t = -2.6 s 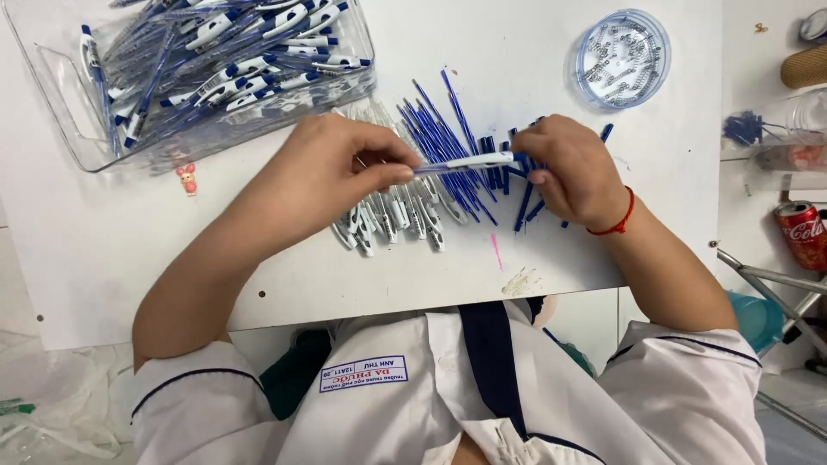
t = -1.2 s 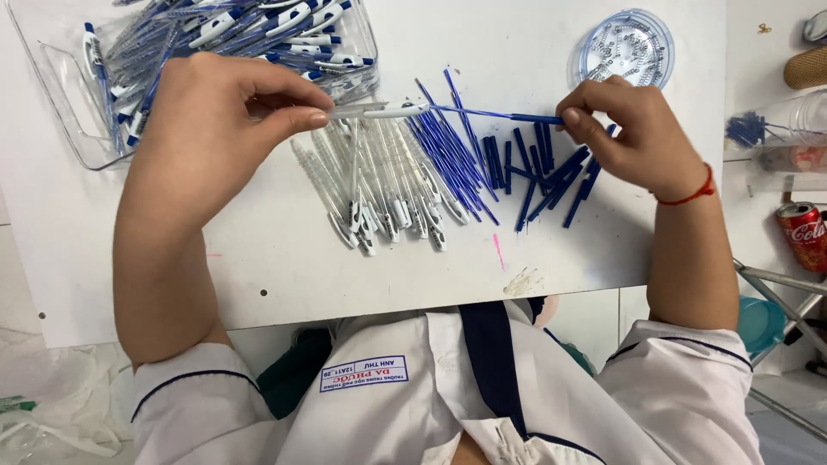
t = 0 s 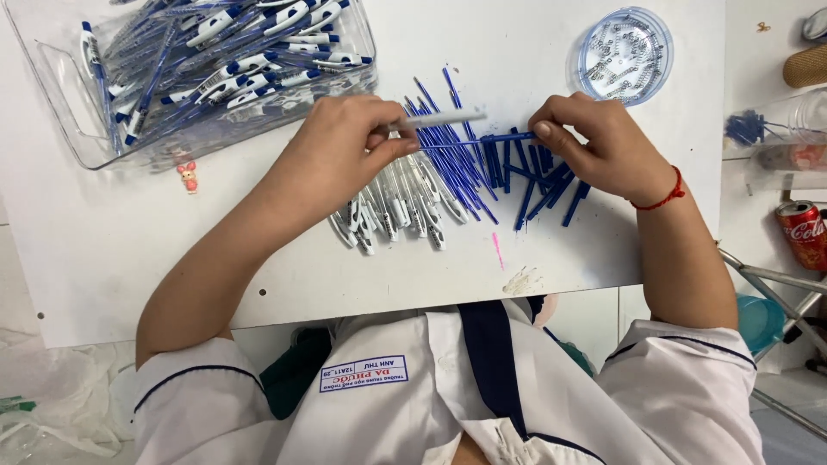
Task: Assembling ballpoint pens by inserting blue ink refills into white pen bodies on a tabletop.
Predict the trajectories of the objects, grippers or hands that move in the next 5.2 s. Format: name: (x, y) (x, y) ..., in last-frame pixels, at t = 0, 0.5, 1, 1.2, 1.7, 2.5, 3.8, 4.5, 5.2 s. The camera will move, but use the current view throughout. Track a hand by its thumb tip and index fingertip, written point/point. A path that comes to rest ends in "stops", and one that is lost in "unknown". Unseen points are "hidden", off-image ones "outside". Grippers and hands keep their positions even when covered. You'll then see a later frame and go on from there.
clear and white pen barrel: (424, 121) (399, 135) (447, 130) (458, 141) (438, 144) hidden hidden hidden hidden
dark blue pen plunger: (517, 136) (552, 107) hidden hidden hidden hidden hidden hidden hidden
clear and white pen barrel: hidden hidden hidden hidden hidden hidden (454, 169) (340, 84) (390, 112)
thin blue ink refill: hidden hidden hidden hidden hidden hidden (440, 167) (485, 90) (466, 100)
dark blue pen plunger: hidden hidden hidden hidden hidden hidden hidden (575, 99) (558, 112)
left hand: (417, 150)/(414, 145) (389, 148)/(395, 145) (408, 127)/(440, 99) (411, 117)/(453, 109) (428, 131)/(446, 136) (253, 52)/(252, 22) (439, 174)/(444, 159) (332, 93)/(327, 78) (394, 126)/(389, 130)
right hand: (543, 125)/(535, 135) (580, 101)/(587, 126) (555, 116)/(544, 128) (530, 120)/(476, 138) (493, 152)/(481, 170) (617, 44)/(601, 39) (503, 178)/(504, 174) (611, 92)/(622, 131) (589, 105)/(593, 142)

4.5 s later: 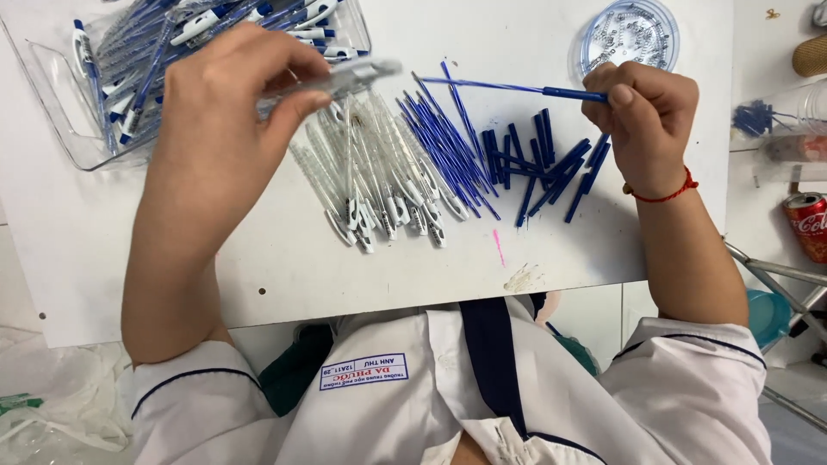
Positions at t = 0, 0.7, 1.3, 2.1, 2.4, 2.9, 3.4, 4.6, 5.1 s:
clear and white pen barrel: (333, 81) (387, 110) (427, 147) (433, 121) (438, 132) (464, 174) (465, 178) hidden hidden
thin blue ink refill: (485, 85) (464, 96) hidden hidden hidden hidden hidden hidden hidden
dark blue pen plunger: (576, 94) (559, 108) (541, 81) stops
left hand: (326, 91)/(321, 76) (391, 123)/(386, 128) (423, 142)/(427, 136) (430, 139)/(432, 100) (428, 147)/(436, 110) (451, 149)/(471, 146) (465, 155)/(471, 155) (276, 67)/(268, 22) (313, 52)/(309, 33)
right hand: (614, 87)/(626, 126) (592, 100)/(595, 138) (507, 150)/(504, 139) (527, 298)/(528, 280) (523, 217)/(538, 221) (497, 141)/(448, 174) (477, 162)/(459, 191) (616, 52)/(611, 37) (585, 62)/(575, 43)

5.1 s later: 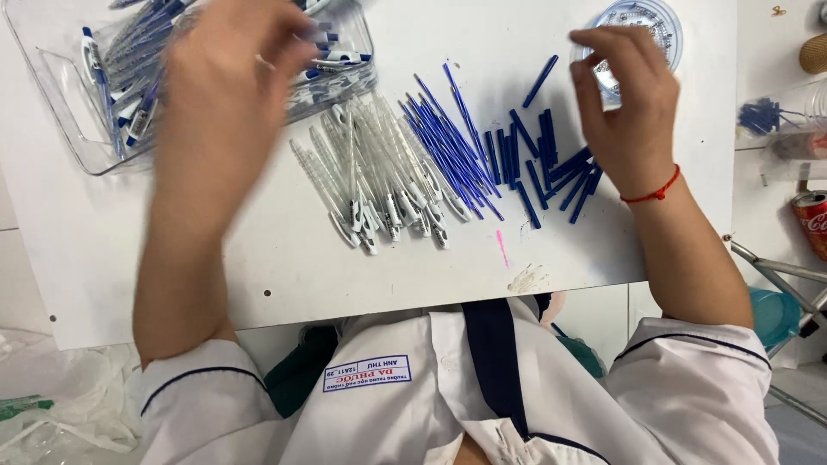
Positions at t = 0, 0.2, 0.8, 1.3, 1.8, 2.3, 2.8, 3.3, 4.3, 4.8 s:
clear and white pen barrel: hidden (454, 134) (460, 150) (382, 104) (339, 67) (376, 178) hidden hidden hidden hidden
thin blue ink refill: hidden (443, 138) (449, 149) (472, 105) (484, 95) (480, 98) (469, 125) (421, 96) hidden hidden
dark blue pen plunger: hidden (513, 116) (527, 112) (537, 108) (563, 100) (556, 104) (548, 123) (514, 126) hidden hidden
left hand: (312, 57)/(307, 38) (420, 151)/(419, 144) (430, 147)/(433, 145) (361, 112)/(360, 98) (315, 88)/(313, 75) (352, 157)/(381, 168) (415, 140)/(419, 125) (370, 114)/(376, 100) (394, 142)/(406, 127) (414, 128)/(416, 95)
right hand: (584, 62)/(572, 42) (530, 124)/(519, 93) (514, 146)/(517, 180) (566, 103)/(590, 138) (597, 94)/(629, 120) (588, 97)/(597, 132) (578, 111)/(594, 146) (543, 127)/(566, 152) (486, 159)/(483, 119) (518, 125)/(516, 125)

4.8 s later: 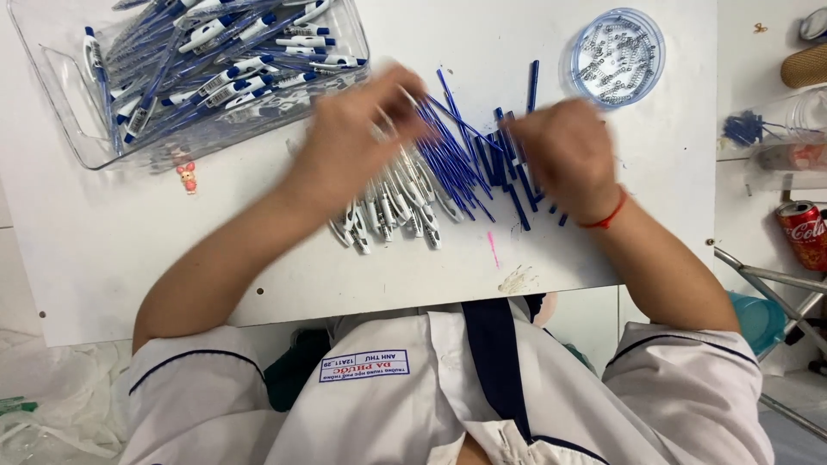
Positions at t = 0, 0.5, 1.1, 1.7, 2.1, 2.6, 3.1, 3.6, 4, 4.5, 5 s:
clear and white pen barrel: hidden hidden (310, 55) (466, 136) (480, 161) (411, 100) (414, 115) (379, 115) (354, 124) (371, 131) (439, 175)
thin blue ink refill: hidden hidden hidden (457, 133) (463, 162) (469, 94) (474, 118) (478, 124) (502, 71) hidden hidden
dark blue pen plunger: hidden hidden hidden (534, 146) (564, 114) (594, 81) hidden hidden hidden hidden hidden
left hand: (411, 128)/(414, 96) (230, 14)/(214, 1) (316, 58)/(316, 59) (413, 126)/(404, 115) (429, 179)/(419, 164) (364, 117)/(353, 99) (366, 121)/(352, 106) (339, 116)/(336, 98) (308, 117)/(300, 102) (334, 126)/(326, 108) (429, 154)/(427, 146)
right hand: (511, 127)/(510, 127) (600, 54)/(593, 36) (556, 94)/(565, 52) (526, 145)/(524, 142) (544, 158)/(534, 163) (634, 66)/(635, 119) (539, 114)/(558, 123) (530, 131)/(520, 135) (550, 90)/(538, 103) (464, 195)/(508, 178) (473, 161)/(459, 198)

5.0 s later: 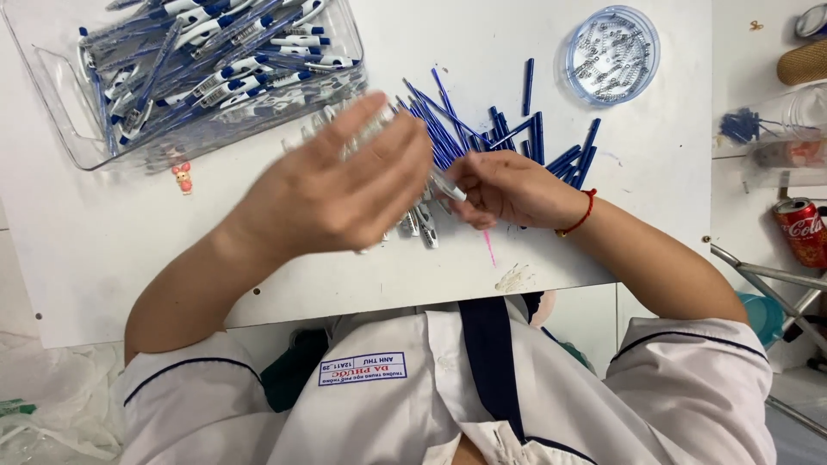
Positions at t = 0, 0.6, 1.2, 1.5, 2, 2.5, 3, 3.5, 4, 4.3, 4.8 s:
clear and white pen barrel: hidden hidden hidden hidden (441, 108) (464, 141) (430, 112) (385, 74) (420, 112) (384, 73) (383, 70)
thin blue ink refill: hidden hidden hidden hidden (430, 110) (453, 141) (436, 113) (456, 69) (467, 118) (518, 80) hidden
dark blue pen plunger: hidden hidden hidden hidden (500, 96) (508, 107) (515, 117) hidden hidden hidden hidden
left hand: (423, 153)/(420, 145) (327, 89)/(350, 78) (262, 58)/(247, 38) (273, 63)/(275, 51) (396, 119)/(400, 107) (433, 153)/(430, 142) (395, 120)/(397, 103) (358, 86)/(345, 68) (394, 120)/(386, 107) (357, 91)/(348, 68) (356, 92)/(344, 70)
right hand: (468, 160)/(455, 197) (594, 37)/(587, 59) (559, 60)/(553, 72) (557, 62)/(551, 73) (528, 116)/(521, 83) (525, 139)/(527, 169) (544, 111)/(541, 156) (560, 118)/(581, 139) (524, 123)/(509, 134) (577, 83)/(566, 115) (458, 167)/(491, 169)

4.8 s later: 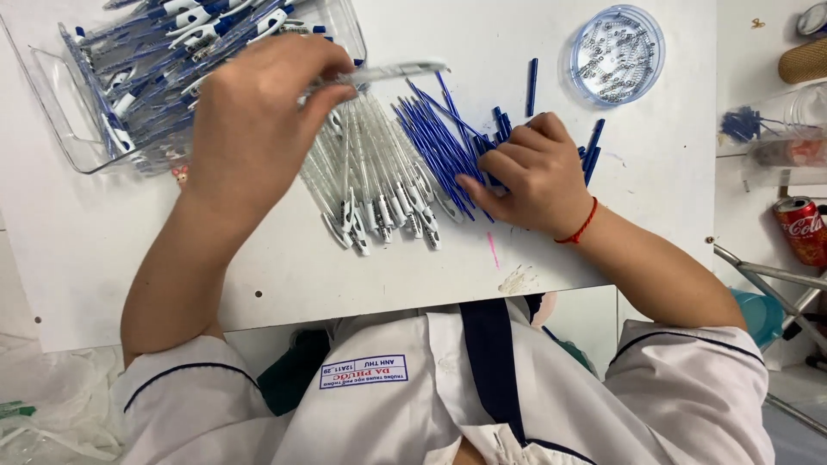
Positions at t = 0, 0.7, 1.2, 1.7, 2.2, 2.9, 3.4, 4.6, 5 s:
clear and white pen barrel: (385, 72) (434, 163) hidden hidden hidden hidden hidden hidden hidden
clear and white pen barrel: hidden hidden hidden hidden (327, 87) (464, 162) (455, 169) (405, 121) (380, 121)
thin blue ink refill: hidden hidden hidden hidden (315, 89) (448, 165) (442, 168) (491, 112) (491, 106)
dark blue pen plunger: hidden hidden hidden hidden (409, 71) hidden hidden (571, 113) (574, 92)
left hand: (358, 95)/(346, 72) (435, 150)/(437, 153) (346, 144)/(386, 154) (237, 57)/(233, 38) (256, 106)/(255, 86) (422, 186)/(426, 170) (421, 178)/(422, 160) (361, 137)/(380, 114) (339, 131)/(358, 122)
right hand: (460, 169)/(493, 171) (474, 159)/(449, 184) (599, 45)/(588, 48) (575, 60)/(568, 61) (539, 90)/(534, 73) (522, 154)/(523, 171) (515, 160)/(523, 192) (630, 99)/(619, 148) (609, 80)/(606, 85)

